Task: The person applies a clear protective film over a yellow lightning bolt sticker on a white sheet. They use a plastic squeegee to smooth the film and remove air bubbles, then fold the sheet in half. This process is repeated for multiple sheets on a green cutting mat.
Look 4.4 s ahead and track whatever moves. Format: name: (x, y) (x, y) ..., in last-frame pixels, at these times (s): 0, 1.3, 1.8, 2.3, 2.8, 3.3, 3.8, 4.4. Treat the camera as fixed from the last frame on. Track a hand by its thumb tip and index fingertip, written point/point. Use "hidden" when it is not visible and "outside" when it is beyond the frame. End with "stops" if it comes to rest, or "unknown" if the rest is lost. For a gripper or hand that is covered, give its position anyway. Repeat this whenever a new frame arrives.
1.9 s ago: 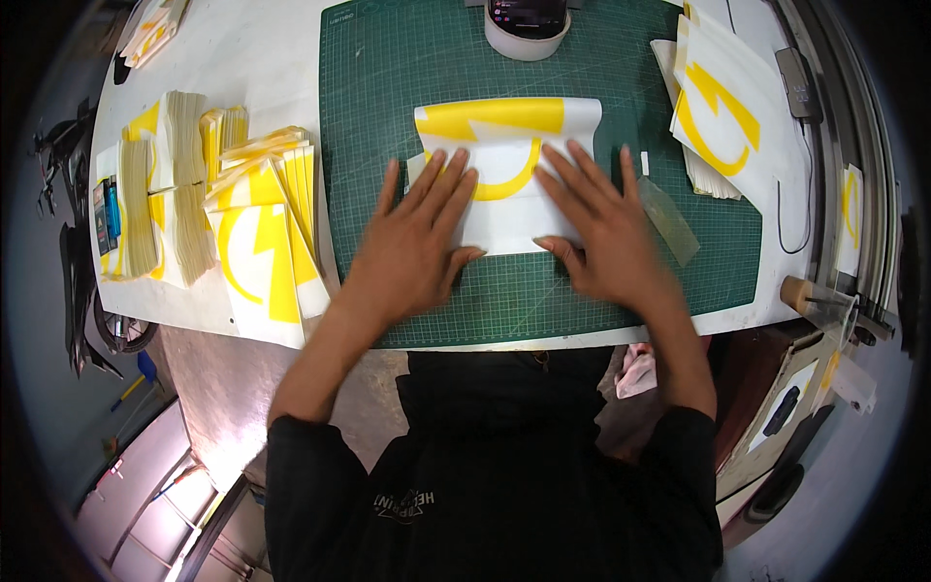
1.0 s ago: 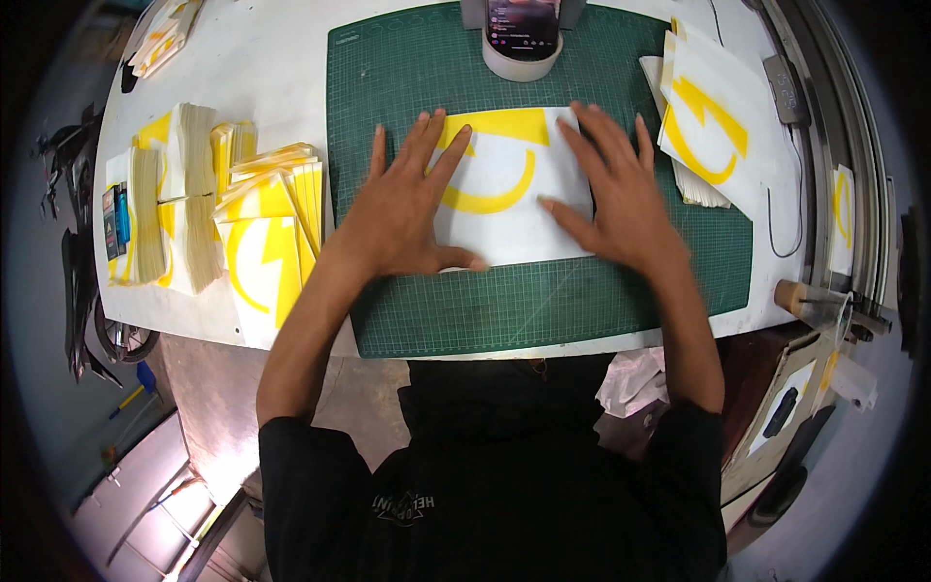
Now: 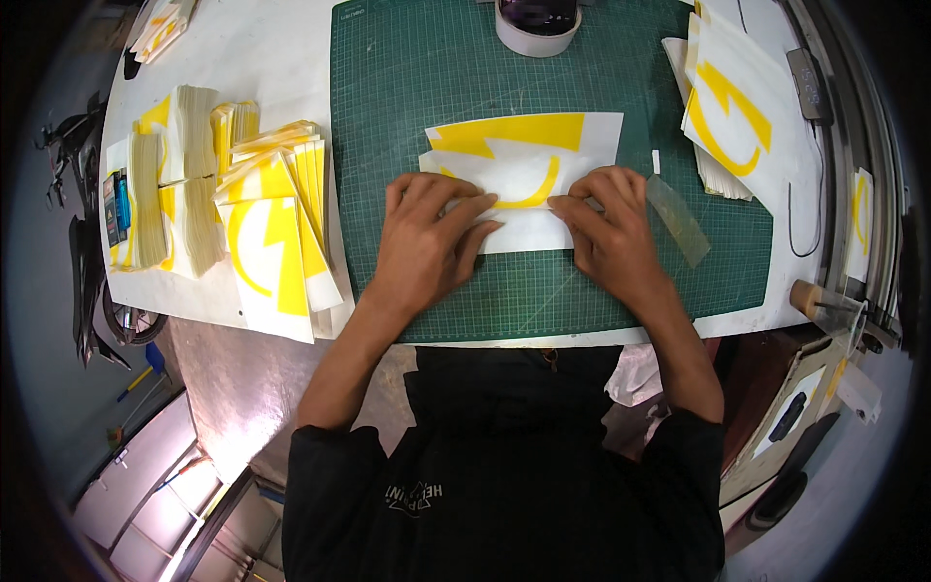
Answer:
white sheet with yellow lightning bolt: (521, 178) (525, 185) (524, 185) (522, 185) (522, 184) (524, 185) (517, 213) (533, 216)
left hand: (487, 229)/(491, 193) (470, 245)/(501, 218) (497, 264)/(504, 224) (495, 265)/(503, 226) (499, 260)/(509, 217) (458, 252)/(448, 209) (569, 323)/(546, 240) (526, 260)/(520, 203)
right hand: (575, 224)/(558, 205) (566, 239)/(558, 223) (550, 265)/(552, 232) (550, 264)/(553, 232) (537, 259)/(540, 218) (600, 246)/(609, 214) (562, 209)/(561, 178) (543, 168)/(552, 163)

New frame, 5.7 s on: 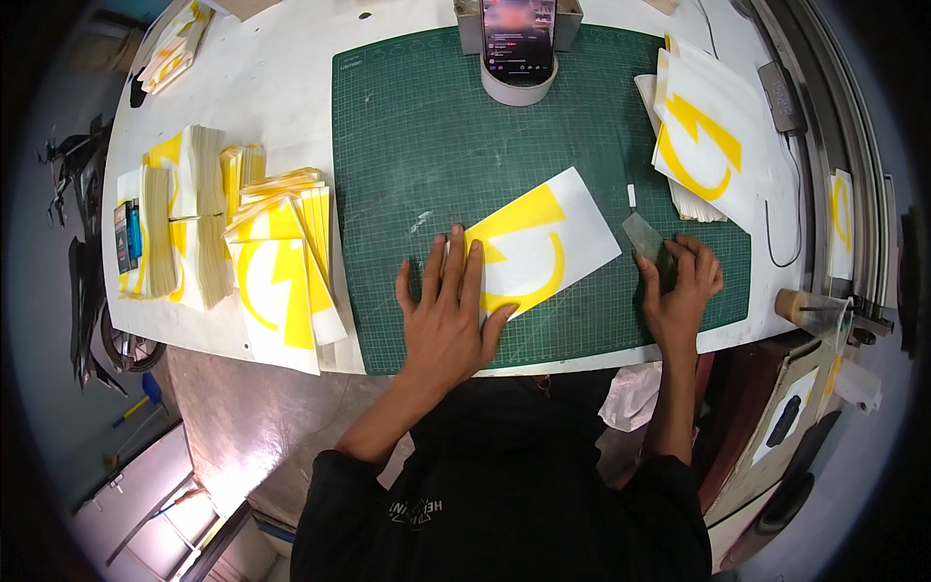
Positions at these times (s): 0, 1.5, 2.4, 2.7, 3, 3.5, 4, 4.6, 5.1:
white sheet with yellow lightning bolt: (532, 246) (552, 245) (516, 266) stops
translucent plastic squeegee: (647, 244) (529, 255) (548, 267) (549, 268) (542, 266) (543, 277) (547, 317) (591, 168) (543, 236)
left hand: (511, 307)/(466, 245) (499, 257)/(499, 218) (490, 322)/(513, 232) (480, 327)/(511, 235) (471, 340)/(507, 232) (481, 317)/(498, 223) (494, 324)/(497, 222) (514, 313)/(512, 231) (528, 306)/(498, 207)
right hand: (648, 258)/(672, 235) (530, 280)/(526, 255) (565, 287)/(569, 259) (568, 285)/(570, 257) (562, 281)/(564, 252) (568, 298)/(557, 280) (577, 318)/(566, 303) (603, 184)/(606, 161) (554, 255)/(557, 228)

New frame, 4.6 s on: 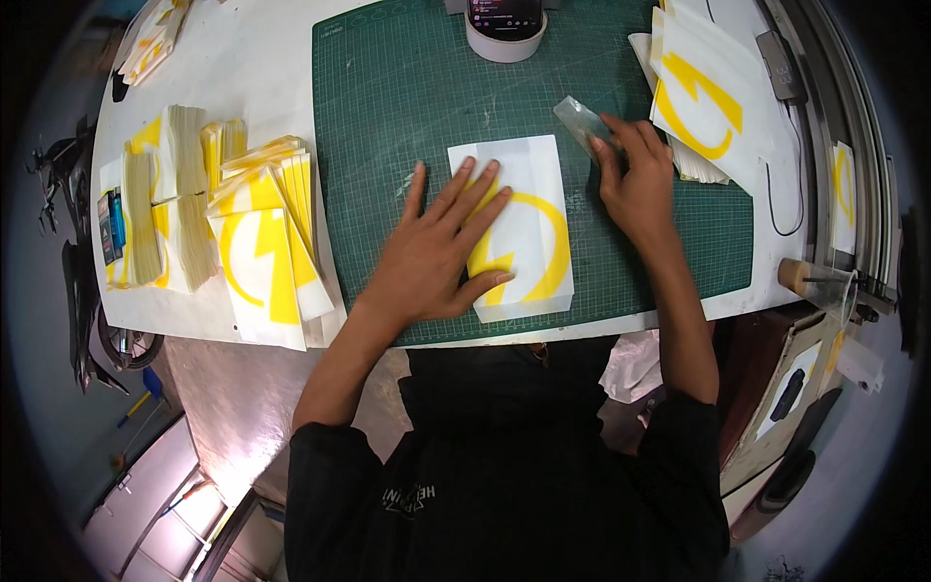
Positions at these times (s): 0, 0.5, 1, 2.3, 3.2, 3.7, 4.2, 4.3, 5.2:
white sheet with yellow lightning bolt: (516, 227) (514, 228) (517, 229) (518, 227) (519, 227) (519, 228) (537, 230) (536, 229) (542, 224)
translucent plastic squeegee: (586, 127) (537, 196) (556, 149) (607, 137) (607, 137) (607, 137) (607, 137) (607, 137) (558, 250)
left hand: (509, 278)/(504, 192) (523, 270)/(489, 167) (523, 271)/(502, 174) (517, 267)/(500, 175) (503, 301)/(488, 166) (497, 301)/(490, 168) (564, 265)/(539, 166) (565, 266)/(540, 164) (578, 279)/(535, 144)
right hand: (599, 144)/(602, 120) (549, 216)/(552, 187) (556, 172)/(566, 147) (546, 212)/(551, 170) (570, 277)/(558, 168) (583, 279)/(559, 170) (581, 284)/(558, 170) (581, 278)/(560, 173) (587, 278)/(568, 243)

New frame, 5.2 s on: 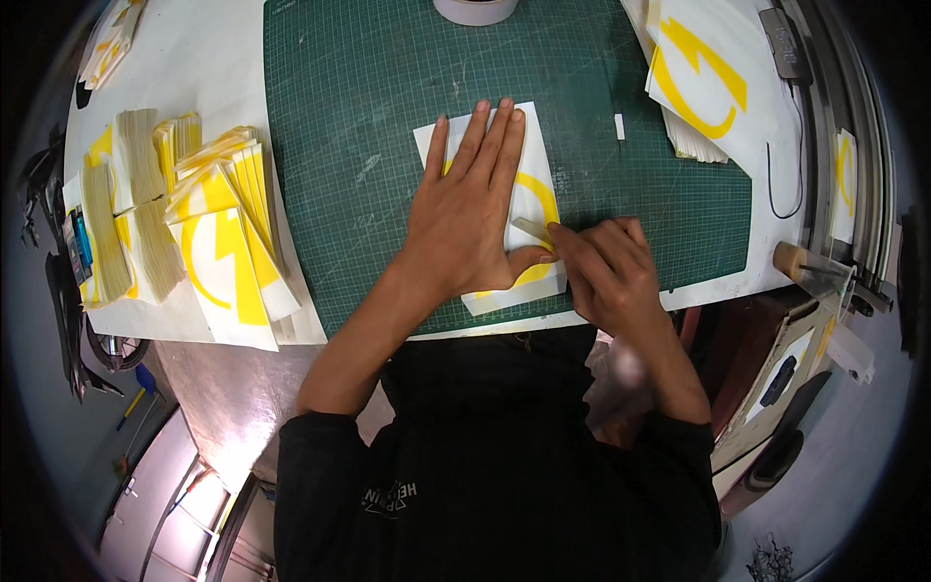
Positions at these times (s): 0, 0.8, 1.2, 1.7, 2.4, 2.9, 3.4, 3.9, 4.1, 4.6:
white sheet with yellow lightning bolt: (521, 204) (519, 207) (520, 206) (518, 206) (503, 208) (505, 201) (485, 185) (486, 187) (488, 186) (470, 220)
translucent plastic squeegee: (540, 233) (555, 117) (546, 139) (555, 242) (536, 284) (506, 276) (584, 250) (520, 287) (559, 273) (655, 209)
left hand: (562, 263)/(513, 116) (556, 263)/(501, 110) (555, 265)/(506, 115) (552, 275)/(513, 120) (493, 269)/(505, 199) (506, 307)/(508, 196) (493, 275)/(484, 193) (473, 267)/(481, 194) (475, 264)/(483, 192) (489, 290)/(461, 224)
right hand: (572, 261)/(550, 225) (572, 150)/(569, 113) (569, 169)/(563, 129) (584, 257)/(589, 226) (558, 308)/(549, 294) (529, 285)/(525, 254) (595, 269)/(616, 239) (518, 315)/(537, 288) (562, 284)/(583, 259) (536, 265)/(586, 224)

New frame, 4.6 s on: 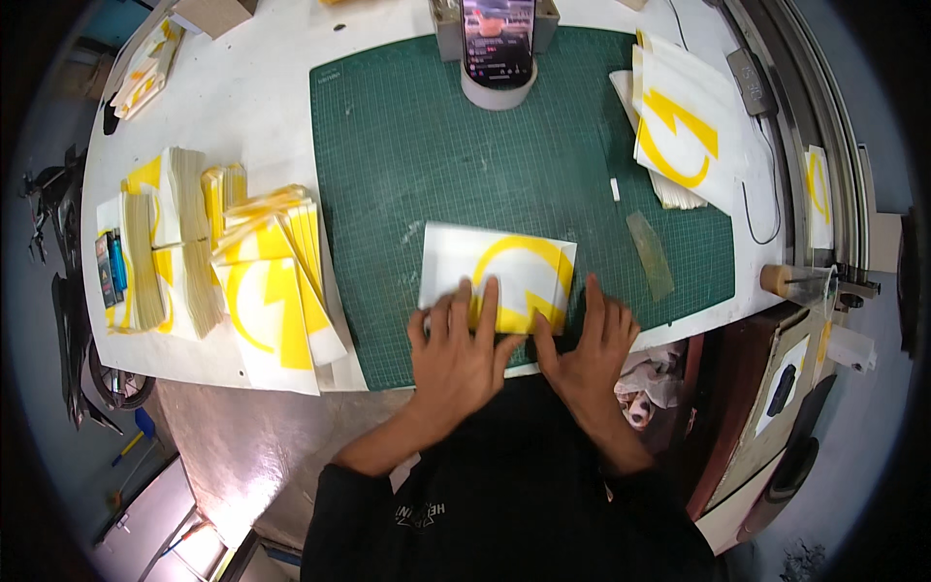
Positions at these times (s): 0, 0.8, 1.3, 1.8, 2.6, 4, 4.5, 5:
white sheet with yellow lightning bolt: (498, 276) (331, 352) (285, 323) (278, 306) (278, 308) (282, 261) (273, 268) (273, 268)
stack of folded yellow and white sheets: (275, 287) (275, 287) (275, 287) (280, 284) (276, 289) (291, 257) (278, 269) (278, 269)
left hand: (515, 337)/(491, 280) (284, 350)/(264, 328) (247, 336)/(233, 334) (264, 321)/(238, 329) (242, 385)/(235, 371) (256, 341)/(259, 315) (236, 346)/(244, 310) (380, 395)/(297, 368)
right hand: (555, 313)/(595, 274) (595, 320)/(620, 292) (488, 360)/(492, 333) (302, 402)/(316, 309) (307, 377)/(330, 282) (289, 267)/(286, 218) (339, 275)/(321, 220) (694, 185)/(692, 168)

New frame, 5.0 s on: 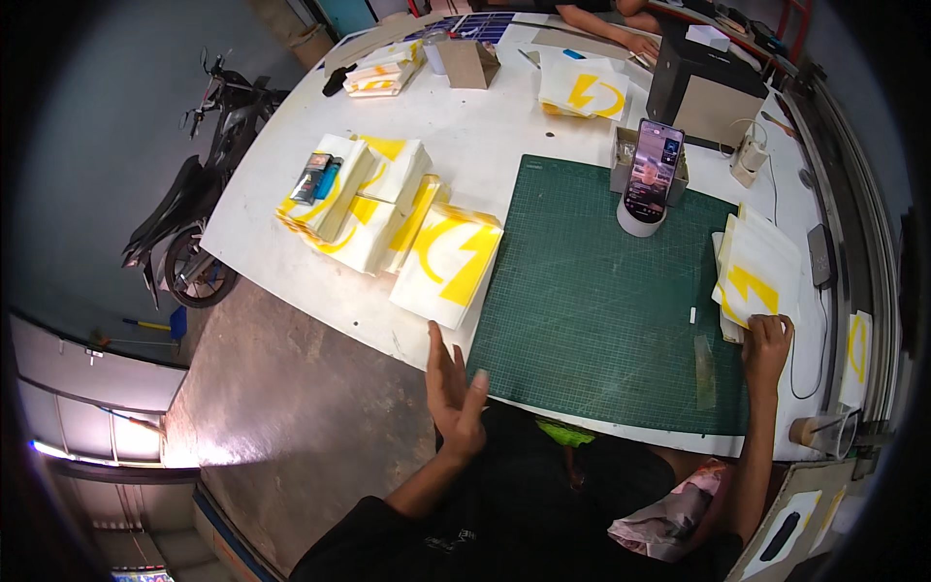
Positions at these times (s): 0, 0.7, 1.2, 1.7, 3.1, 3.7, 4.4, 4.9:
white sheet with yellow lightning bolt: (759, 274) (605, 341) (610, 339) (625, 354) (610, 336) (614, 327) (619, 313) (614, 300)
left hand: (482, 376)/(431, 328) (549, 330)/(565, 336) (544, 311)/(557, 312) (573, 340)/(583, 322) (563, 304)/(576, 318) (571, 318)/(579, 333) (575, 343)/(577, 303) (566, 323)/(560, 287)
right hand: (752, 332)/(752, 316) (622, 403)/(645, 370) (663, 363)/(667, 363) (668, 373)/(653, 358) (656, 369)/(633, 359) (655, 351)/(637, 356) (648, 346)/(668, 319) (637, 334)/(662, 309)

